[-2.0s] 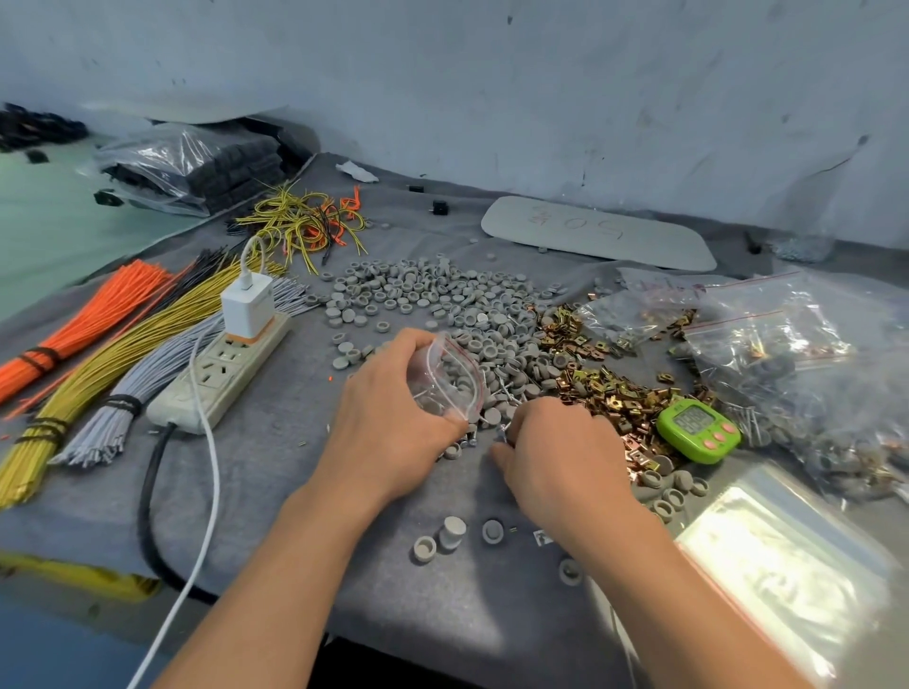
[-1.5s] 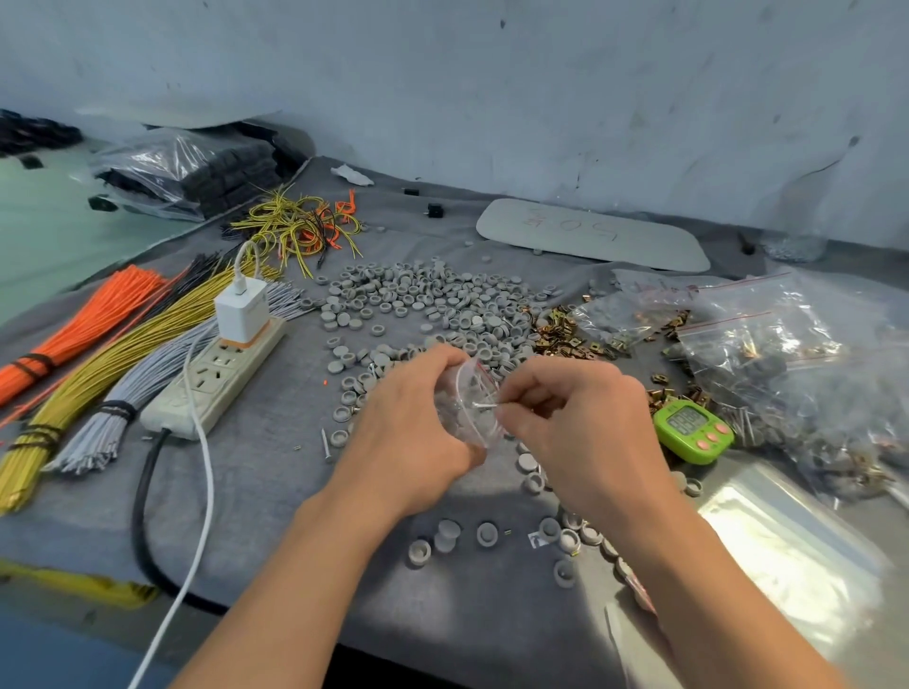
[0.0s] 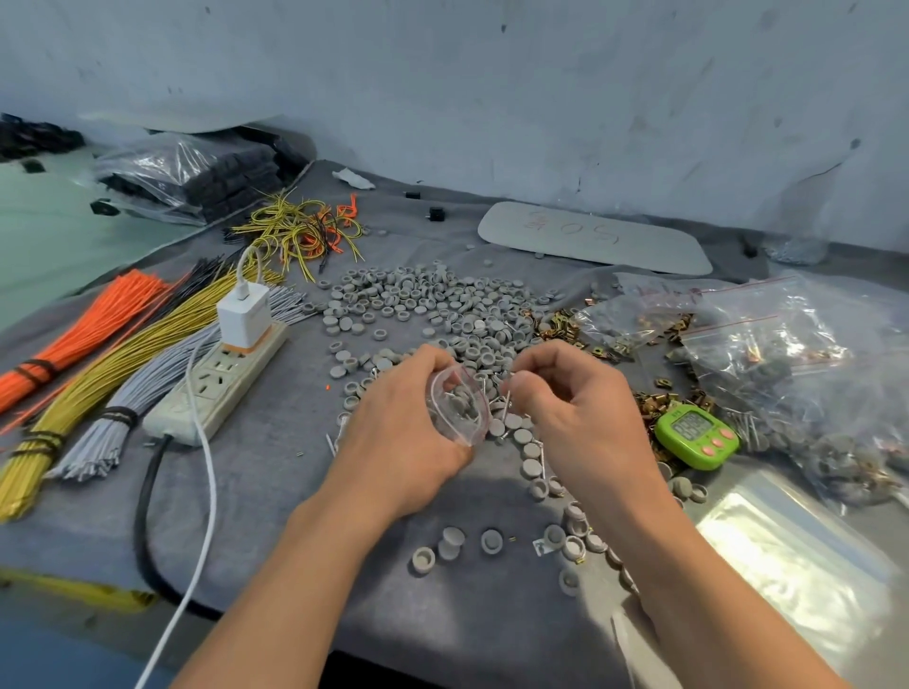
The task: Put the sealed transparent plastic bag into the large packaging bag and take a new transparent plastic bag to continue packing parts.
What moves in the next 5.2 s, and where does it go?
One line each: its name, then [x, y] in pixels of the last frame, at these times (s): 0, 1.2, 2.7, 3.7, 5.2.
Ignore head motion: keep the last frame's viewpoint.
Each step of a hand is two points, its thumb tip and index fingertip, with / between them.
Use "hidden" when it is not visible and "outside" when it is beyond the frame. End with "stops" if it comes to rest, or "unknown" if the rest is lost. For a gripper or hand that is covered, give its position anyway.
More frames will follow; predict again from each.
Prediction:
small transparent zip bag of parts: [457, 405] [409, 378] [406, 374] [408, 375] [380, 347]
left hand: [471, 443]/[458, 385] [434, 416]/[409, 359] [433, 410]/[410, 355] [428, 408]/[405, 359] [422, 365]/[391, 329]
right hand: [512, 375]/[510, 382] [540, 420]/[509, 420] [462, 421]/[452, 431] [461, 437]/[436, 415] [451, 465]/[448, 472]

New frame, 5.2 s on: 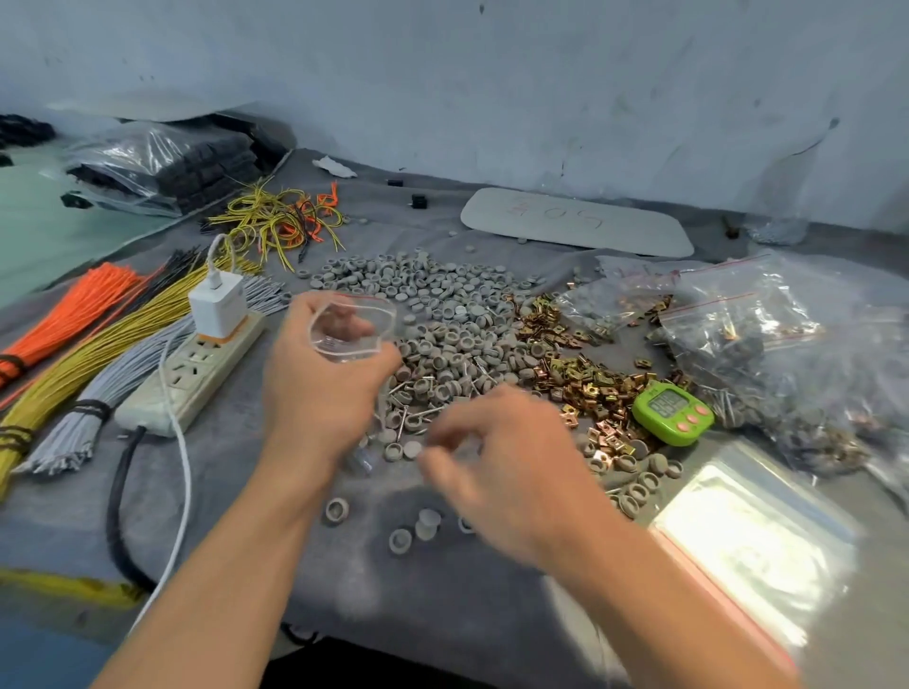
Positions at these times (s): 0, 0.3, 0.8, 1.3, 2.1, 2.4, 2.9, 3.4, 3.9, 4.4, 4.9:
small transparent zip bag of parts: [352, 332] [338, 336] [320, 330] [314, 335] [296, 331] [289, 332] [401, 349] [482, 384] [483, 389] [486, 394] [486, 397]
gray plastic cap: [335, 510] [335, 510] [335, 510] [335, 510] [335, 510] [375, 464] hidden hidden hidden hidden hidden
gray plastic cap: [401, 540] [411, 523] [428, 497] [409, 523] hidden hidden hidden hidden hidden hidden hidden
stacked gray plastic caps: [428, 524] [436, 514] [450, 497] hidden hidden hidden hidden hidden hidden hidden hidden
brass metal clips: hidden hidden hidden hidden hidden hidden hidden hidden hidden [555, 398] [501, 381]
left hand: [396, 350]/[364, 313] [381, 350]/[339, 303] [363, 345]/[322, 295] [352, 349]/[314, 298] [336, 348]/[291, 293] [333, 347]/[285, 294] [431, 373]/[400, 311] [499, 425]/[489, 341] [500, 429]/[489, 344] [503, 428]/[491, 356] [498, 434]/[499, 360]
right hand: [425, 447]/[422, 454] [408, 496]/[404, 498] [425, 507]/[425, 502] [444, 493]/[414, 500] [334, 510]/[333, 491] [373, 460]/[365, 450] [575, 427]/[571, 439] [561, 416]/[555, 417] [567, 412]/[576, 417] [547, 419]/[555, 400] [495, 417]/[513, 391]

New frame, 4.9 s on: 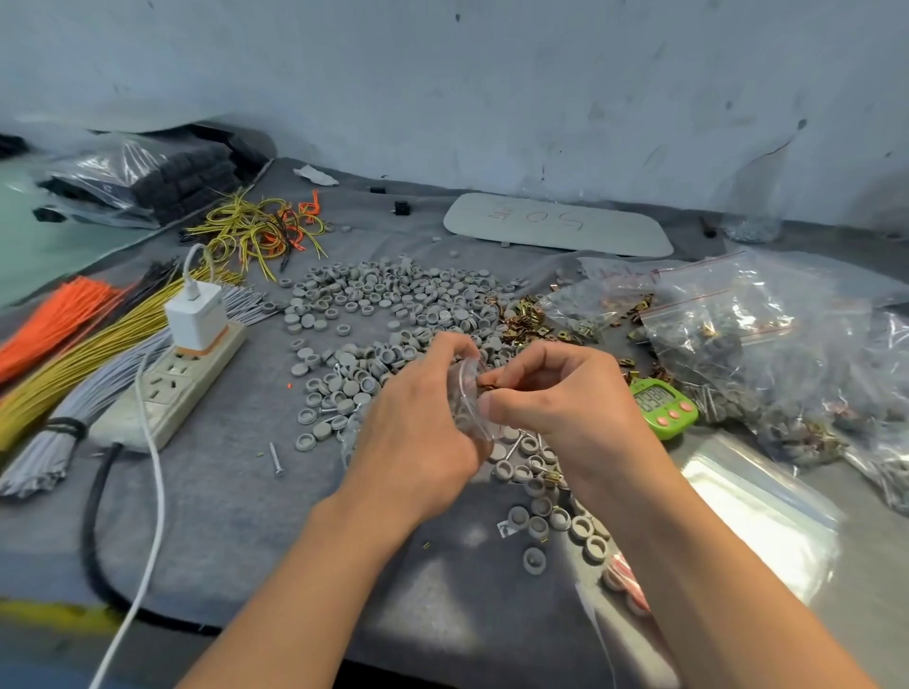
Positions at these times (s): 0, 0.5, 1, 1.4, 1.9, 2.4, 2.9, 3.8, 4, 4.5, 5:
small transparent zip bag of parts: [469, 401] [455, 395] [460, 396] [464, 397] [468, 399] [471, 396] [472, 399] [461, 384] [472, 388] [484, 398] [505, 413]
brass metal clips: [483, 384] [483, 380] [482, 378] [491, 384] [482, 385] [508, 372] [496, 378] hidden hidden hidden hidden
left hand: [482, 437]/[480, 363] [474, 428]/[461, 354] [484, 428]/[466, 353] [486, 426]/[470, 356] [485, 434]/[476, 358] [486, 429]/[477, 354] [488, 427]/[480, 355] [485, 426]/[467, 353] [496, 420]/[476, 357] [503, 436]/[492, 367] [528, 448]/[525, 380]
right hand: [478, 420]/[495, 393] [487, 405]/[490, 375] [473, 396]/[483, 374] [494, 404]/[482, 372] [479, 398]/[478, 380] [512, 375]/[510, 390] [503, 377]/[501, 381] [570, 426]/[555, 432] [541, 477]/[545, 472] [563, 420]/[553, 407] [515, 406]/[500, 388]

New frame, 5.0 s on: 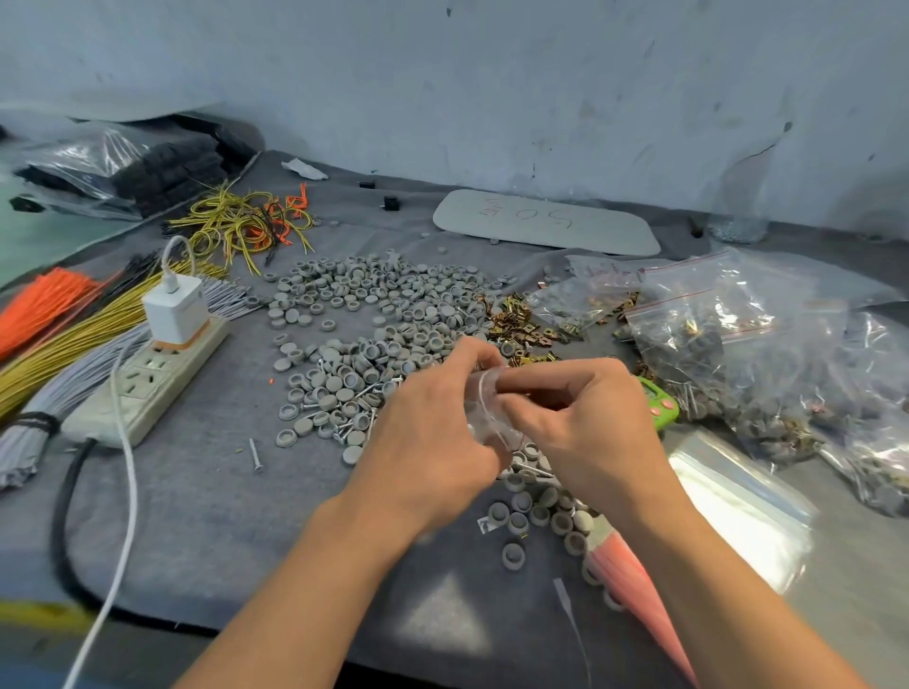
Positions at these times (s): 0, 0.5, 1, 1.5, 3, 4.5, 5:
small transparent zip bag of parts: [487, 409] [469, 384] [480, 390] [476, 404] [483, 399] [469, 394] [480, 400]
left hand: [510, 444]/[507, 376] [492, 427]/[479, 356] [499, 432]/[491, 364] [508, 449]/[505, 372] [499, 434]/[490, 367] [481, 430]/[474, 359] [494, 429]/[486, 364]
right hand: [497, 403]/[482, 384] [548, 438]/[535, 438] [562, 389]/[560, 393] [473, 408]/[468, 394] [537, 386]/[530, 403] [535, 392]/[530, 394] [510, 410]/[505, 379]

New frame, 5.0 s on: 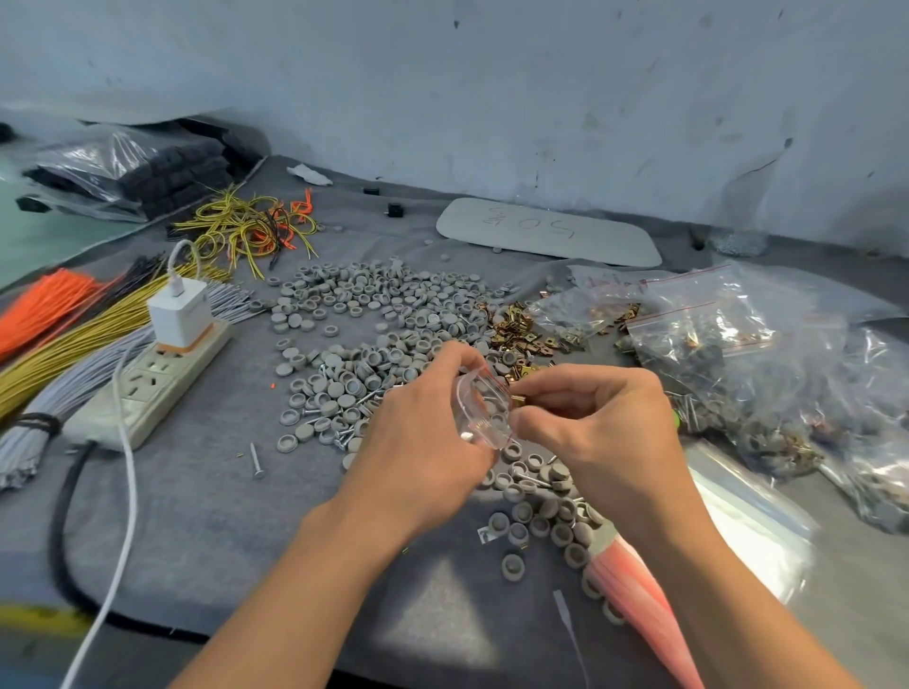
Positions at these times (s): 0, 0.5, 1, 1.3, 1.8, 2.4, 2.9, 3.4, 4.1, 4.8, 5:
small transparent zip bag of parts: [483, 409] [482, 410] [481, 412] [482, 412] [484, 415] [457, 372] [474, 401] [480, 425] [478, 441] stops
left hand: [496, 438]/[489, 374] [497, 438]/[488, 373] [496, 442]/[490, 374] [498, 440]/[492, 375] [502, 443]/[495, 376] [507, 396]/[452, 333] [490, 347]/[482, 319] [452, 360]/[448, 348] [492, 384]/[490, 377] [487, 396]/[478, 385] [492, 395]/[485, 384]
right hand: [513, 420]/[508, 389] [523, 375]/[499, 419] [521, 390]/[499, 407] [514, 423]/[495, 400] [518, 414]/[496, 392] [499, 390]/[497, 368] [484, 383]/[480, 402] [520, 377]/[522, 384] [488, 379]/[489, 386] [497, 401]/[499, 389] [495, 391]/[495, 389]

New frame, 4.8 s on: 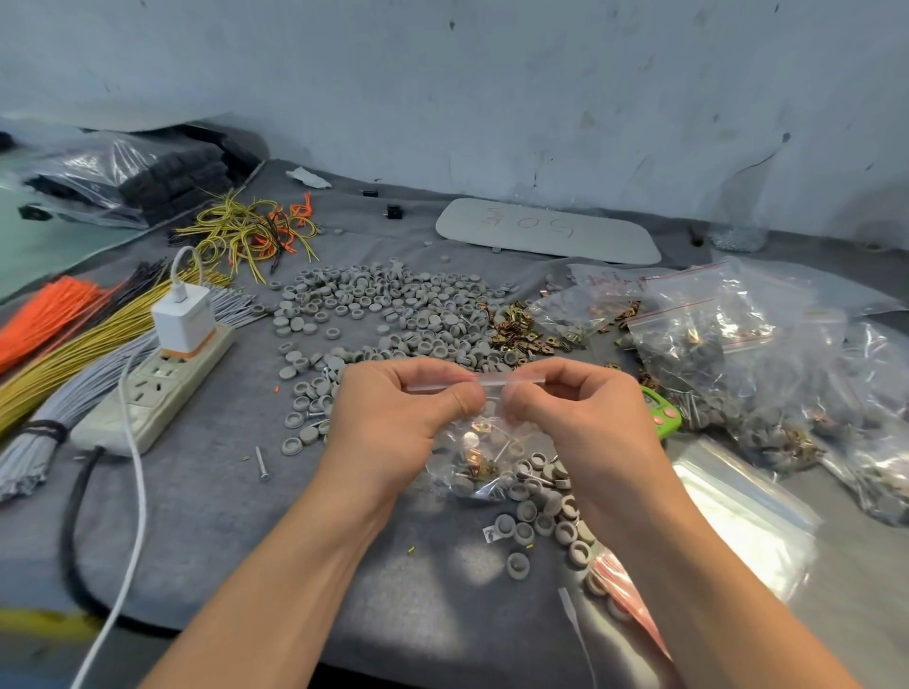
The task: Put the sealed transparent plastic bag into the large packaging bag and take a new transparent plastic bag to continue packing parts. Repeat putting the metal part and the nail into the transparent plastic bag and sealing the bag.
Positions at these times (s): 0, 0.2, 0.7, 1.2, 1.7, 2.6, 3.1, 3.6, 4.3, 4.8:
small transparent zip bag of parts: [479, 440] [480, 440] [481, 440] [478, 441] [479, 441] [472, 426] [557, 357] [782, 362] [874, 402] [874, 402]
left hand: [489, 396]/[480, 386] [494, 395]/[487, 384] [497, 393]/[488, 378] [494, 390]/[491, 381] [492, 390]/[489, 382] [425, 340]/[476, 366] [514, 416]/[524, 411] [774, 418]/[725, 368] [744, 572]/[738, 520] [730, 580]/[741, 557]
right hand: [499, 401]/[501, 390] [497, 392]/[497, 389] [497, 387]/[499, 390] [486, 392]/[491, 390] [488, 394]/[492, 391] [500, 381]/[484, 388] [552, 392]/[531, 400] [783, 388]/[752, 400] [825, 435]/[823, 475] [769, 474]/[729, 422]

